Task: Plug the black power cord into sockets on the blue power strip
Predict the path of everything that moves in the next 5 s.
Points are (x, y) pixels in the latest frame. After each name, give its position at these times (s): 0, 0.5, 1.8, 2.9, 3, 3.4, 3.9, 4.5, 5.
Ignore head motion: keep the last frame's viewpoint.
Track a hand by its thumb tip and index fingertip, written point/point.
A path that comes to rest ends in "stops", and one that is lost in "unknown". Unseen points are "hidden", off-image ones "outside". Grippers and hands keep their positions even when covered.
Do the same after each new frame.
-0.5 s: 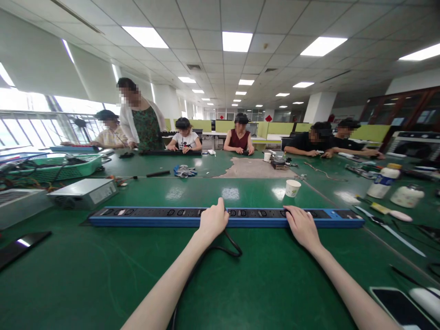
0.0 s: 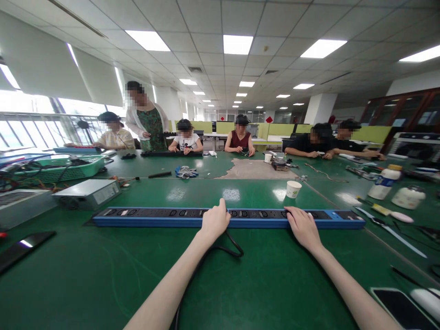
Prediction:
black power cord: (217, 247) (215, 246) (242, 276) (266, 270) (266, 268) (258, 255) (227, 208) (223, 227) (222, 230)
left hand: (227, 211)/(224, 208) (223, 199)/(221, 195) (243, 222)/(246, 219) (233, 230)/(239, 227) (248, 240)/(251, 245) (242, 275)/(249, 262) (226, 211)/(223, 210) (213, 219)/(219, 211) (214, 221)/(221, 213)
right hand: (291, 215)/(285, 209) (291, 216)/(285, 209) (255, 212)/(253, 210) (282, 202)/(281, 205) (285, 201)/(284, 204) (293, 216)/(288, 210) (276, 203)/(284, 211) (273, 201)/(279, 207) (271, 203)/(276, 206)

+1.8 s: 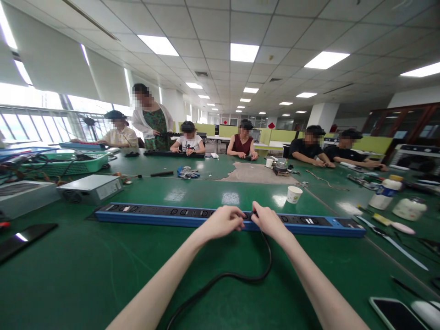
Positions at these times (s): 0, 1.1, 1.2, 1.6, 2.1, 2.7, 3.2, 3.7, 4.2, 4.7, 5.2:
black power cord: (241, 278) (265, 273) (265, 271) (258, 257) (228, 209) (223, 229) (222, 231) (221, 233) (231, 233) (250, 240) (269, 247)
left hand: (244, 223)/(247, 220) (234, 230)/(240, 228) (249, 241)/(252, 246) (242, 273)/(249, 262) (228, 211)/(225, 211) (214, 218)/(220, 211) (215, 221)/(222, 213) (215, 221)/(222, 214) (215, 221)/(222, 214) (216, 223)/(224, 215) (216, 226)/(226, 217)
right hand: (256, 214)/(254, 212) (283, 206)/(282, 208) (285, 204)/(284, 208) (293, 219)/(289, 214) (277, 206)/(285, 215) (274, 204)/(279, 211) (272, 206)/(277, 210) (270, 205)/(277, 212) (282, 197)/(280, 197) unknown

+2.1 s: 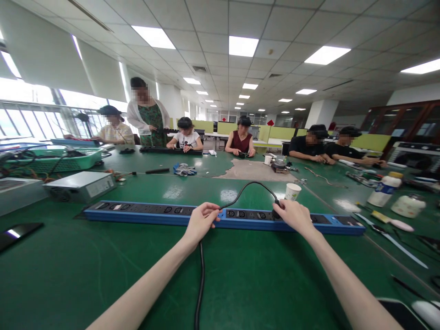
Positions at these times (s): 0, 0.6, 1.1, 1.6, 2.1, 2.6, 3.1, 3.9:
black power cord: (223, 207) (218, 227) (218, 230) (216, 232) (226, 233) (247, 240) (267, 247) (257, 248)
left hand: (223, 210)/(220, 209) (209, 217)/(215, 209) (210, 220)/(217, 212) (209, 220)/(217, 212) (209, 220)/(217, 212) (211, 222)/(219, 214) stops
right hand: (275, 204)/(283, 213) (272, 202)/(277, 209) (270, 204)/(275, 208) (268, 203)/(275, 211) (280, 194)/(279, 195) unknown

